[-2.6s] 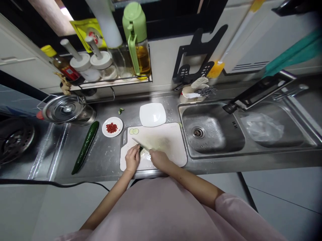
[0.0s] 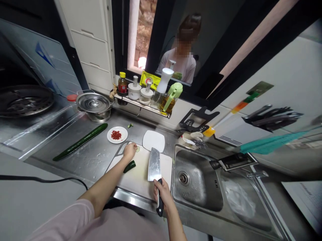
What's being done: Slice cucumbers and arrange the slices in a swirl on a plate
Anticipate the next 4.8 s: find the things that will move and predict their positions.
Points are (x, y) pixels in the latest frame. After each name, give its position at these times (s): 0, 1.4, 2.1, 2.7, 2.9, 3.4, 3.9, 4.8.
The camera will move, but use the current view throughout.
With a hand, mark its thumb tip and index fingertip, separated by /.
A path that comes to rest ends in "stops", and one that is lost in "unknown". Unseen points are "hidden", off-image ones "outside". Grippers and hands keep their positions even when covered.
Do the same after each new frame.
cleaver with black handle: (155, 173) (142, 171) (140, 171) (139, 171) stops
left hand: (136, 148)/(136, 147) (132, 166)/(134, 163) stops
right hand: (155, 179)/(156, 182) (143, 180)/(144, 184) (142, 180)/(143, 183) (141, 181)/(142, 183) stops

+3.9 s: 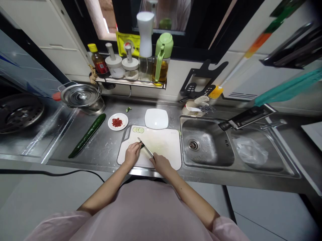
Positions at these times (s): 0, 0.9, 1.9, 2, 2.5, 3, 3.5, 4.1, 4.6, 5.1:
cleaver with black handle: (148, 150) (149, 152) (153, 148) (155, 144) (160, 146) (166, 149) (169, 150) (167, 149) (156, 149) (149, 151)
left hand: (140, 147)/(143, 144) (140, 147)/(143, 144) (139, 146)/(139, 142) (137, 142)/(136, 138) (149, 138)/(148, 136) (143, 135)/(143, 134) (143, 130)/(144, 129) (139, 130)/(139, 130) (139, 148)/(140, 144) (139, 147)/(141, 143)
right hand: (152, 159)/(154, 159) (151, 160)/(153, 159) (156, 154)/(158, 154) (160, 152)/(161, 150) (166, 154)/(166, 147) (173, 158)/(173, 154) (174, 160)/(174, 156) (171, 158)/(172, 156) (160, 157)/(161, 158) (153, 158)/(154, 159)

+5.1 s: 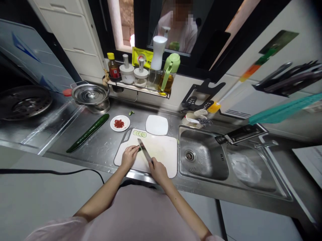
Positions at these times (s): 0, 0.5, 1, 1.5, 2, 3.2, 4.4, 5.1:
cleaver with black handle: (146, 154) (146, 154) (146, 155) (145, 155) (146, 155) (144, 156) (153, 150) (157, 155)
left hand: (137, 150)/(140, 146) (138, 150)/(140, 147) (137, 150)/(140, 147) (137, 150)/(140, 146) (137, 150)/(140, 147) (137, 150)/(140, 146) (138, 143)/(138, 137) (143, 145)/(143, 140)
right hand: (150, 161)/(151, 163) (149, 162)/(150, 163) (149, 163)/(150, 164) (150, 164)/(150, 165) (150, 165)/(151, 165) (148, 164)/(149, 164) (158, 159)/(159, 156) (163, 166)/(164, 160)

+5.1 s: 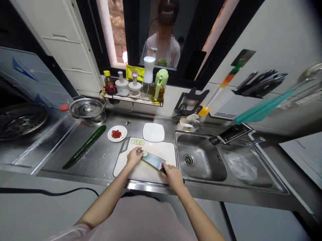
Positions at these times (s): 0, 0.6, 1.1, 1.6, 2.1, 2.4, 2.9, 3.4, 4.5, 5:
cleaver with black handle: (155, 162) (161, 162) (163, 163) (162, 161) (162, 161) (162, 161) (160, 158) (159, 161) (144, 165) (141, 165)
thin cucumber slice: (145, 153) (144, 148) (145, 143) stops
left hand: (141, 153)/(141, 148) (141, 146)/(142, 143) (142, 141)/(144, 138) (144, 145)/(144, 142) (144, 144)/(143, 142) (141, 142)/(140, 140) (135, 157)/(135, 154) (137, 160)/(136, 154) (134, 160)/(135, 156) (133, 160)/(135, 157)
right hand: (162, 172)/(163, 166) (169, 173)/(168, 168) (170, 173)/(170, 168) (169, 171)/(169, 167) (168, 170)/(169, 168) (168, 170)/(168, 168) (164, 167)/(165, 168) (163, 170)/(164, 171) (149, 174)/(150, 174) (148, 175)/(148, 175)

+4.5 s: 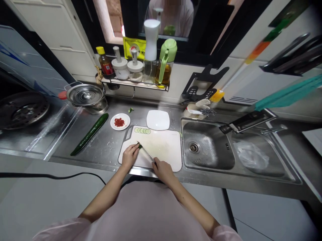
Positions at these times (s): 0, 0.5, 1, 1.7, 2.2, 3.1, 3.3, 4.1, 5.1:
cleaver with black handle: (148, 154) (146, 154) (145, 153) (145, 154) (144, 153) (143, 152) (142, 150) (144, 152) (147, 149)
right hand: (154, 163)/(155, 162) (152, 164)/(152, 163) (152, 164)/(152, 164) (152, 164)/(151, 164) (150, 163)/(150, 163) (148, 161)/(148, 161) (148, 160)/(148, 160) (148, 159)/(148, 159) (152, 157)/(153, 154)

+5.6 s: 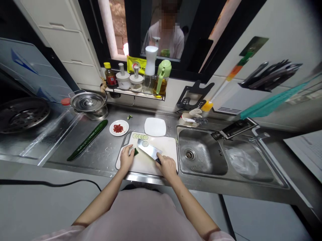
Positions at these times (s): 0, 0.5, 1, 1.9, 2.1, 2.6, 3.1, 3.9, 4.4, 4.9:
cleaver with black handle: (150, 151) (158, 160) (163, 161) (163, 159) (163, 156) (158, 154) (153, 157) (145, 161) (143, 159) (142, 159)
thin cucumber slice: (145, 143) (150, 153) (149, 139) stops
left hand: (133, 149)/(133, 145) (150, 151)/(150, 150) (146, 139)/(148, 139) (146, 135)/(146, 136) (140, 135)/(140, 135) (133, 152)/(134, 150) (135, 156)/(136, 152) stops
right hand: (157, 162)/(158, 154) (165, 171)/(164, 162) (169, 171)/(169, 165) (168, 168)/(167, 164) (168, 165)/(167, 164) (162, 163)/(162, 162) (157, 166)/(158, 165) (150, 169)/(150, 168) (149, 169)/(149, 169) (148, 169)/(147, 170)

